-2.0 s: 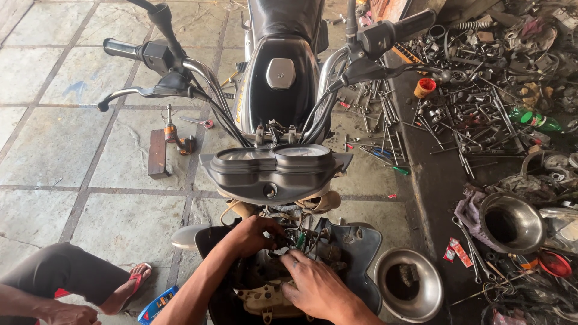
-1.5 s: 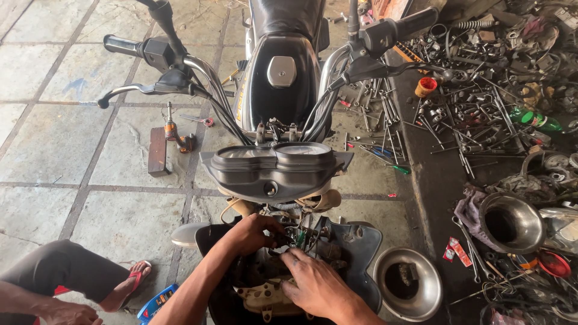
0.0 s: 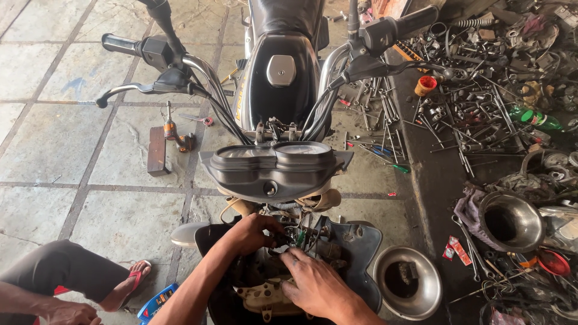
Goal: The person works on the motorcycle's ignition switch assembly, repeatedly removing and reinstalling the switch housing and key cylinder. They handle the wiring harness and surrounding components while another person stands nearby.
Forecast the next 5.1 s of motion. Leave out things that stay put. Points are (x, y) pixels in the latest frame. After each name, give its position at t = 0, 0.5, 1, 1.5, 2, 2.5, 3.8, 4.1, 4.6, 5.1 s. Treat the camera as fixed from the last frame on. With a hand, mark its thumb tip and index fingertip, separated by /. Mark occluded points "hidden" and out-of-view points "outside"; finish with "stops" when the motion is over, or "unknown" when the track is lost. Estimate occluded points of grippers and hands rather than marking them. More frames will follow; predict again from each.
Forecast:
wiring harness with bulb socket: (289, 238) (289, 238) (290, 238) (290, 239) (289, 239) (290, 240) (299, 246) (301, 222) (295, 227) (297, 223)
left hand: (274, 246)/(283, 231) (273, 246)/(283, 231) (274, 247)/(284, 232) (274, 245)/(284, 231) (274, 246)/(284, 231) (274, 246)/(283, 232) (287, 248)/(293, 241) (295, 228)/(298, 219) (292, 233)/(292, 218) (292, 228)/(289, 219)
right hand: (284, 285)/(286, 254) (285, 285)/(286, 254) (286, 286)/(288, 255) (287, 285)/(287, 255) (286, 285)/(288, 255) (286, 285)/(287, 255) (307, 265)/(309, 248) (301, 227)/(307, 210) (302, 229)/(300, 214) (302, 221)/(303, 221)

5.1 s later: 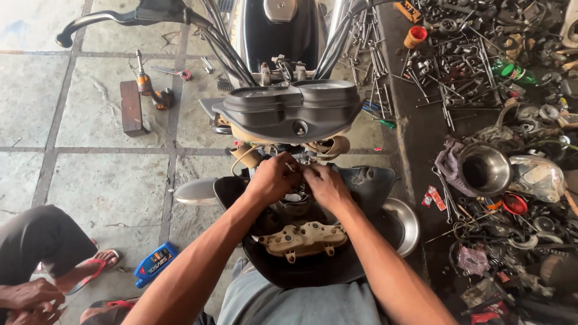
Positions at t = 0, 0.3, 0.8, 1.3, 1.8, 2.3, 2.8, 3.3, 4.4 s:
left hand: (299, 175)/(294, 167) (296, 180)/(299, 163) (304, 184)/(298, 169) (294, 181)/(291, 166) (289, 162)/(286, 151) (290, 162)/(281, 150) (303, 161)/(304, 153) (294, 155)/(292, 152) (285, 166)/(285, 162)
right hand: (306, 169)/(305, 170) (311, 165)/(312, 166) (306, 173)/(303, 171) (305, 234)/(307, 227) (318, 199)/(321, 190) (306, 183)/(306, 179) (287, 198)/(289, 193) (309, 185)/(300, 185) (322, 187)/(314, 186)

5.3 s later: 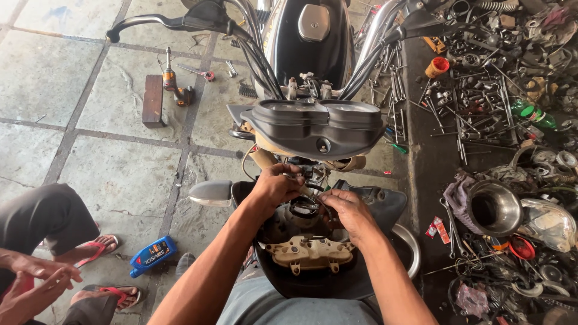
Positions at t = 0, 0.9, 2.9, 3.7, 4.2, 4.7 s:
wiring harness with bulb socket: (311, 190) (310, 191) hidden hidden (306, 198) (325, 191)
headlight bulb with metal base: hidden hidden outside outside (210, 82) (333, 188)
left hand: (297, 180)/(296, 172) (298, 173)/(306, 178) outside outside (167, 163)/(175, 146) (333, 188)/(331, 178)

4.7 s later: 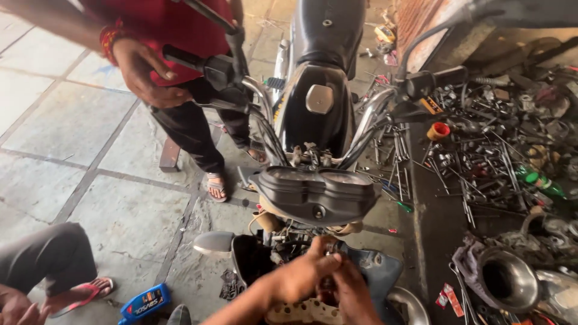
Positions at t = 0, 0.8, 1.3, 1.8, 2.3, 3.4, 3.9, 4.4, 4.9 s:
wiring harness with bulb socket: (323, 253) (338, 251) (330, 251) (331, 254) (333, 252) (340, 266) (341, 267) (341, 269) (335, 266)
headlight bulb with metal base: (331, 252) (342, 266) (346, 276) (340, 277) (344, 276) (337, 284) (340, 284) (339, 286) (337, 282)
left hand: (330, 253)/(329, 241) (324, 257)/(333, 257) (323, 246)/(323, 235) (321, 254)/(326, 246) (323, 254)/(327, 240) (326, 268)/(337, 258) (326, 270)/(339, 259) (325, 273)/(338, 262) (325, 268)/(336, 257)
right hand: (332, 259)/(323, 257) (343, 267)/(340, 264) (353, 278)/(334, 277) (348, 273)/(337, 286) (349, 276)/(340, 276) (351, 276)/(341, 287) (354, 277)/(343, 288) (353, 278)/(342, 287) (345, 273)/(342, 283)

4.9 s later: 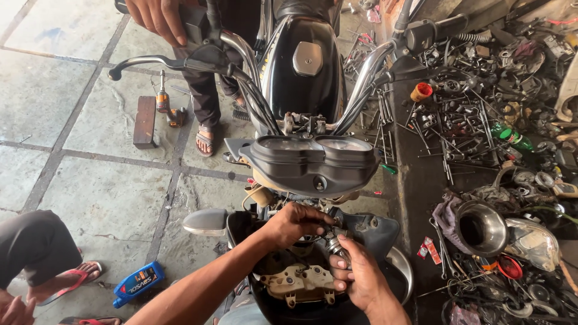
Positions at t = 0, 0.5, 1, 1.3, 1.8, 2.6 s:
wiring harness with bulb socket: (331, 231) (329, 233) (330, 234) (330, 232) (328, 219) (329, 220)
headlight bulb with metal base: (335, 246) (332, 246) (332, 247) (334, 245) (336, 233) (336, 234)
left hand: (322, 233)/(332, 222) (323, 234)/(334, 222) (325, 234)/(336, 224) (323, 229)/(332, 220) (317, 213)/(326, 208) (319, 216)/(329, 212)
right hand: (342, 237)/(339, 247) (341, 236)/(336, 248) (339, 237)/(332, 246) (344, 236)/(336, 247) (383, 213)/(373, 206) (349, 230)/(348, 224)

